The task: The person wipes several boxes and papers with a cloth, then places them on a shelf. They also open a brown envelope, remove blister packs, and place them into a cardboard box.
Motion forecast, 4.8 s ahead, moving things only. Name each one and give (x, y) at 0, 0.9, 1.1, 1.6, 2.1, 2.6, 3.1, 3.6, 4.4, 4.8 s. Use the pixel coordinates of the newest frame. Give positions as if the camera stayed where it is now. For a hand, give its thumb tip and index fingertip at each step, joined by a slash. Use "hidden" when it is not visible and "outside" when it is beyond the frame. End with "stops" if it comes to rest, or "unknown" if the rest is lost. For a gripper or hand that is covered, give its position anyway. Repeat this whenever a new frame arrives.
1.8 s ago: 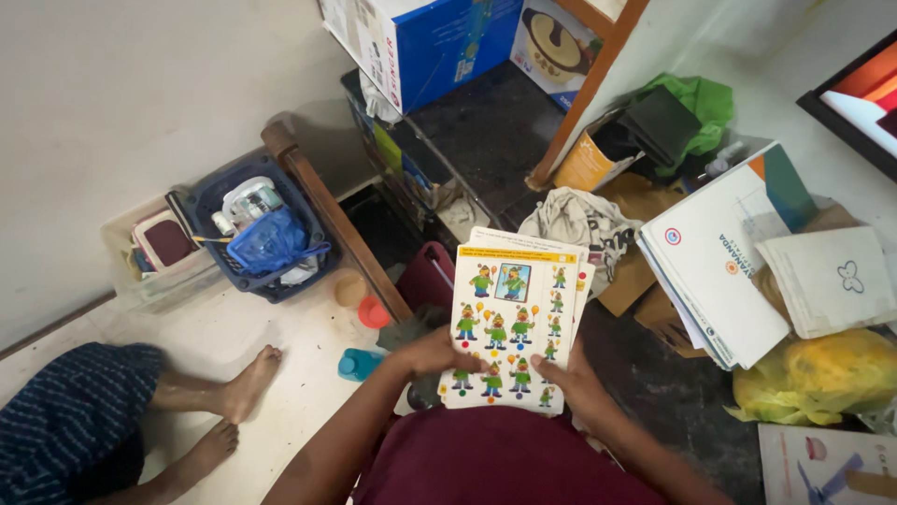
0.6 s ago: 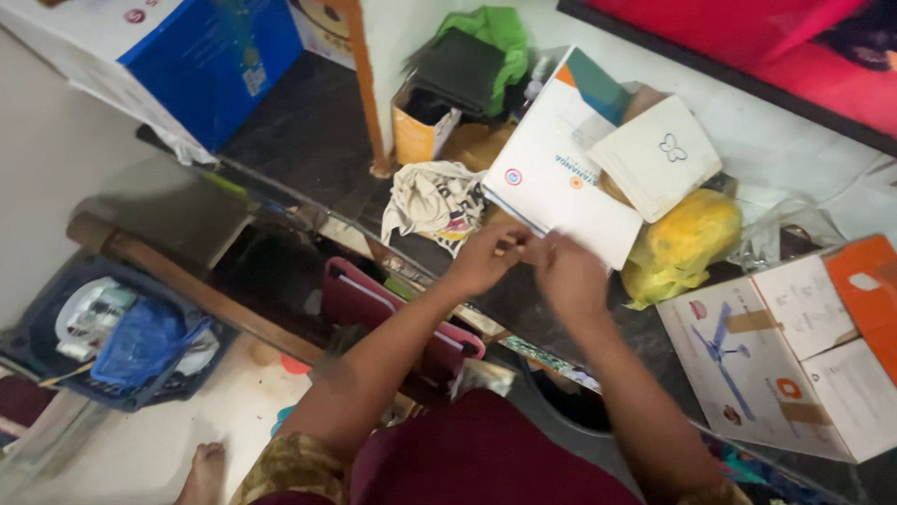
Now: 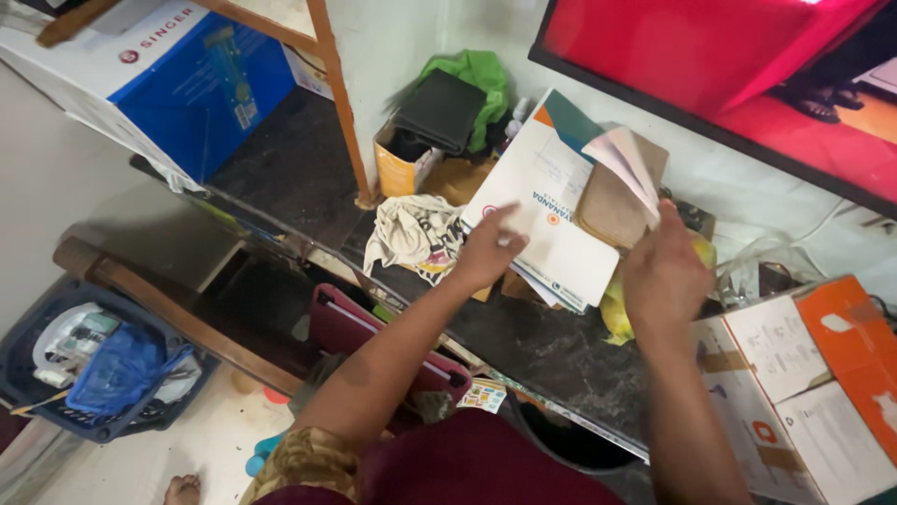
thin white booklet: (625, 171) (332, 275) (290, 235) (343, 146) (369, 147) hidden hidden hidden hidden hidden
stack of white and teal hospital folders: (544, 205) (541, 208) (541, 208) (541, 208) (541, 208) (541, 208) (541, 208) (541, 208) (490, 228) (444, 250)
tan zippered pouch: (617, 203) (617, 203) (617, 203) (617, 203) (617, 203) (617, 203) (617, 203) (617, 203) (625, 172) (599, 199)
left hand: (529, 242)/(515, 206) (317, 266)/(308, 261) (244, 243)/(231, 239) (328, 170)/(327, 148) (357, 199)/(357, 173) (374, 162)/(380, 152) (342, 184)/(331, 172) (465, 239)/(453, 224) (444, 241)/(440, 232) (373, 243)/(377, 225)
right hand: (654, 236)/(664, 207) (414, 294)/(418, 282) (388, 317)/(384, 302) (385, 312)/(349, 296) (338, 258)/(347, 211) (350, 251)/(342, 210) (344, 239)/(339, 221) (466, 290)/(475, 294) (572, 207)/(603, 178) (455, 220)/(447, 139)

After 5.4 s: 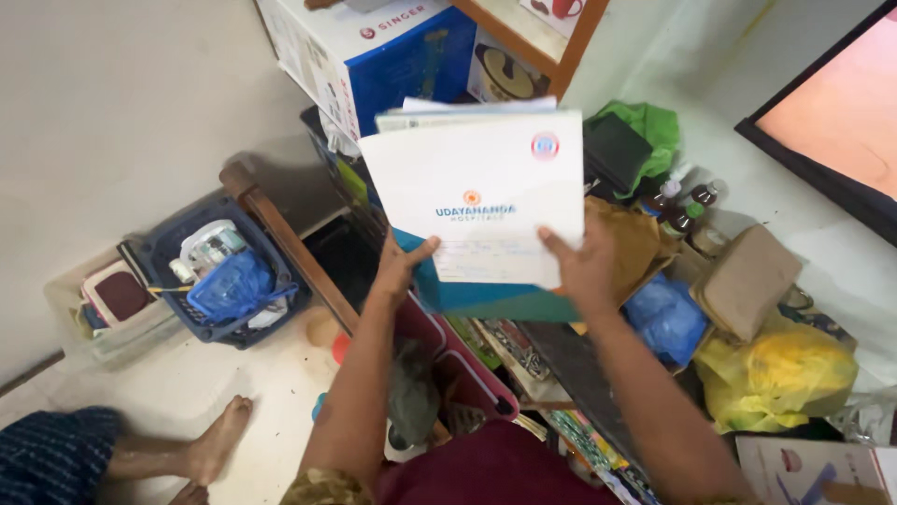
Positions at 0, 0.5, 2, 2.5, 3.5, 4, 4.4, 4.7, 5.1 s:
stack of white and teal hospital folders: (479, 213) (503, 195) (447, 244) (449, 240) stops
white printed cloth: hidden hidden (534, 245) (443, 273) (469, 206) (557, 372) (459, 254) (452, 234) (406, 224)
left hand: (435, 240)/(417, 209) (455, 200)/(430, 152) (412, 272)/(384, 246) (415, 272)/(384, 241) (406, 263)/(368, 235) (414, 259)/(375, 230) (413, 274)/(394, 251) (412, 279)/(388, 246) (402, 267)/(394, 250)
right hand: (539, 228)/(555, 210) (532, 249)/(543, 237) (550, 240)/(554, 227) (415, 265)/(421, 228) (464, 202)/(463, 176) (527, 354)/(515, 331) (454, 272)/(473, 228) (434, 245)/(449, 216) (407, 240)/(402, 223)

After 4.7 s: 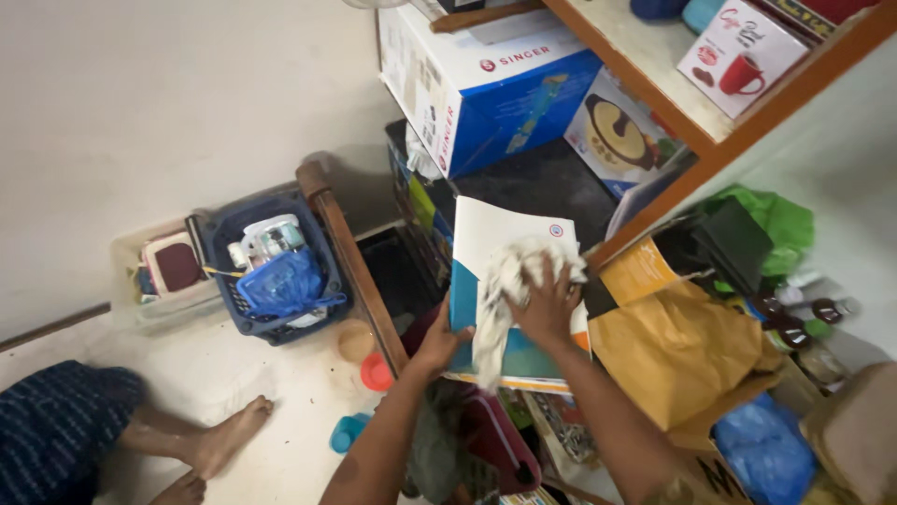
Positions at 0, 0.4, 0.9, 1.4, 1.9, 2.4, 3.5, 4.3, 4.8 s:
stack of white and teal hospital folders: (516, 292) (513, 291) (521, 314) (528, 321) (532, 334) (513, 317) (556, 279) (569, 238) (509, 221)
white printed cloth: (521, 288) (476, 266) (550, 350) (725, 347) stops
left hand: (473, 329)/(453, 287) (465, 313)/(456, 290) (482, 309)/(464, 293) (485, 319)/(451, 282) (476, 315)/(445, 288) (481, 337)/(473, 321) (488, 321)/(476, 282) (498, 302)/(510, 266) (474, 277)/(473, 273)
right hand: (503, 298)/(524, 269) (475, 285)/(474, 266) (570, 392)/(551, 365) (699, 365)/(709, 331) (588, 329)/(591, 325) (561, 319)/(571, 320) (589, 339)/(598, 321) (550, 240)/(606, 209) (577, 221)/(585, 215)

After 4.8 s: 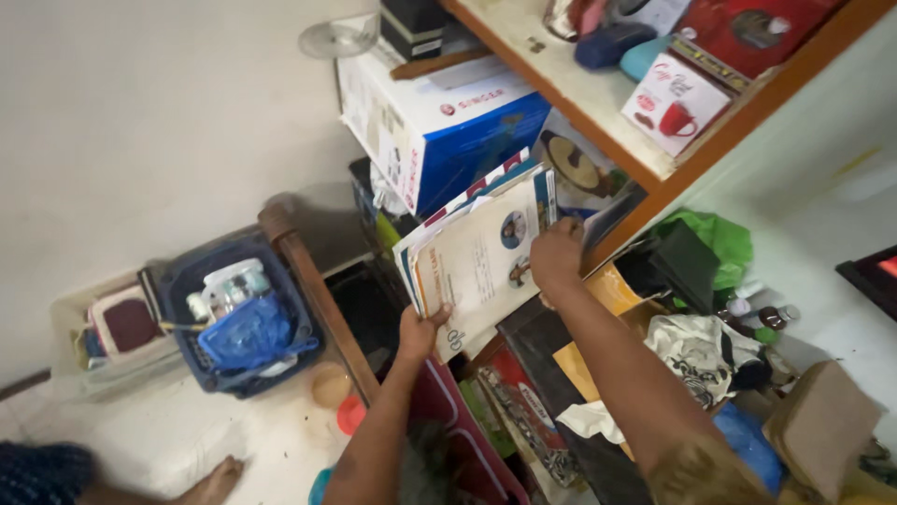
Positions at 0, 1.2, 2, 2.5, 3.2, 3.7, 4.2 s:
stack of white and teal hospital folders: (479, 252) (537, 233) (569, 237) (549, 228) (563, 225) (551, 221) (551, 218)
left hand: (449, 309)/(447, 305) (504, 260)/(502, 253) (551, 275)/(546, 250) (551, 270)/(528, 241) (571, 296)/(561, 256) (560, 286)/(557, 253) (547, 307)/(555, 265)
right hand: (544, 250)/(551, 243) (522, 296)/(529, 290) (558, 376)/(569, 348) (569, 379)/(574, 351) stops

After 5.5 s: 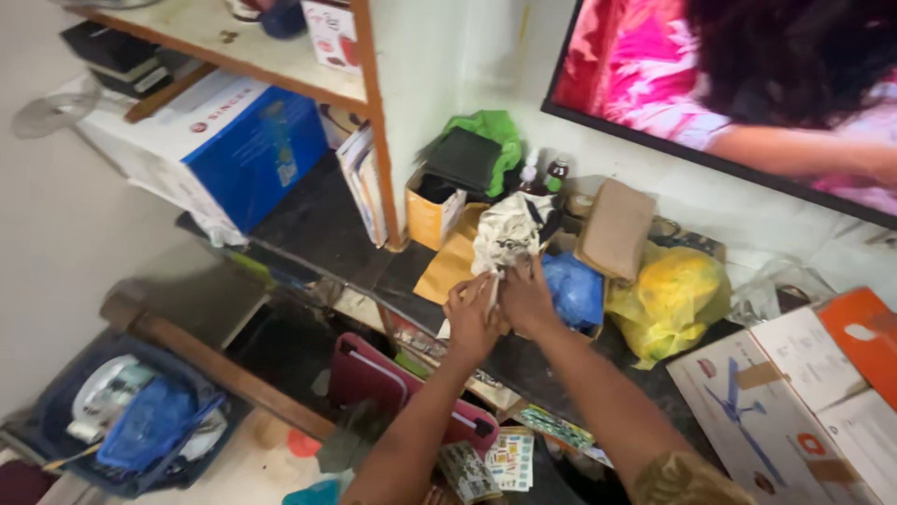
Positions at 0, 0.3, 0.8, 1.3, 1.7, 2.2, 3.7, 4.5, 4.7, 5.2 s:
white printed cloth: (507, 236) (492, 216) (473, 333) (625, 461) (857, 393) (749, 356) (775, 432) (778, 404) (802, 427) outside
orange and white ceiling fan box: (799, 400) (799, 400) (799, 400) (799, 400) (799, 400) (831, 405) (717, 424) (721, 428) (711, 422) (683, 391)
left hand: (495, 310)/(490, 278) (454, 327)/(427, 288) (434, 401)/(415, 367) (570, 495)/(564, 441) (686, 441)/(659, 396) (774, 462)/(712, 368) (661, 404)/(631, 370) (742, 468)/(688, 384) (739, 461)/(689, 384) (707, 417)/(670, 351)
right hand: (504, 294)/(504, 270) (502, 230)/(507, 206) (531, 414)/(533, 322) (664, 492)/(656, 451) (881, 395)/outside (760, 323)/(775, 306) (763, 442)/(781, 390) (779, 422)/(773, 377) (739, 432)/(738, 390) (687, 455)/(698, 411)

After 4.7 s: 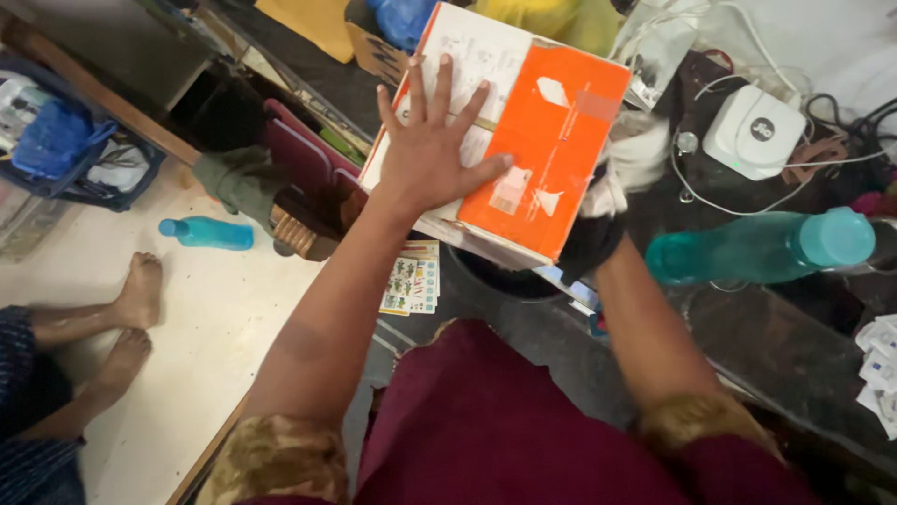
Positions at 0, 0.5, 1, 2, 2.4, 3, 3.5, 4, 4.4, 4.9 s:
white printed cloth: (624, 168) (548, 250) (597, 152) (415, 65) (501, 72) (687, 148) (634, 157) (465, 84) (275, 62) (450, 75)
orange and white ceiling fan box: (498, 133) (470, 100) (403, 108) (505, 133) (492, 146) (517, 132) (464, 130) (495, 173) (481, 147) (481, 112)
left hand: (507, 168)/(481, 88) (502, 133)/(482, 60) (474, 150)/(463, 72) (487, 210)/(477, 135) (485, 205)/(479, 134) (526, 158)/(521, 93) (511, 153)/(517, 95) (488, 150)/(493, 103) (419, 122)/(418, 79) (489, 54)/(493, 20)
right hand: (565, 175)/(577, 132) (502, 190)/(527, 150) (523, 102)/(554, 57) (500, 73)/(491, 64) (554, 96)/(548, 100) (741, 143)/(723, 125) (740, 26)/(727, 13) (510, 116)/(545, 77) (502, 127)/(537, 76) (491, 129)/(507, 86)

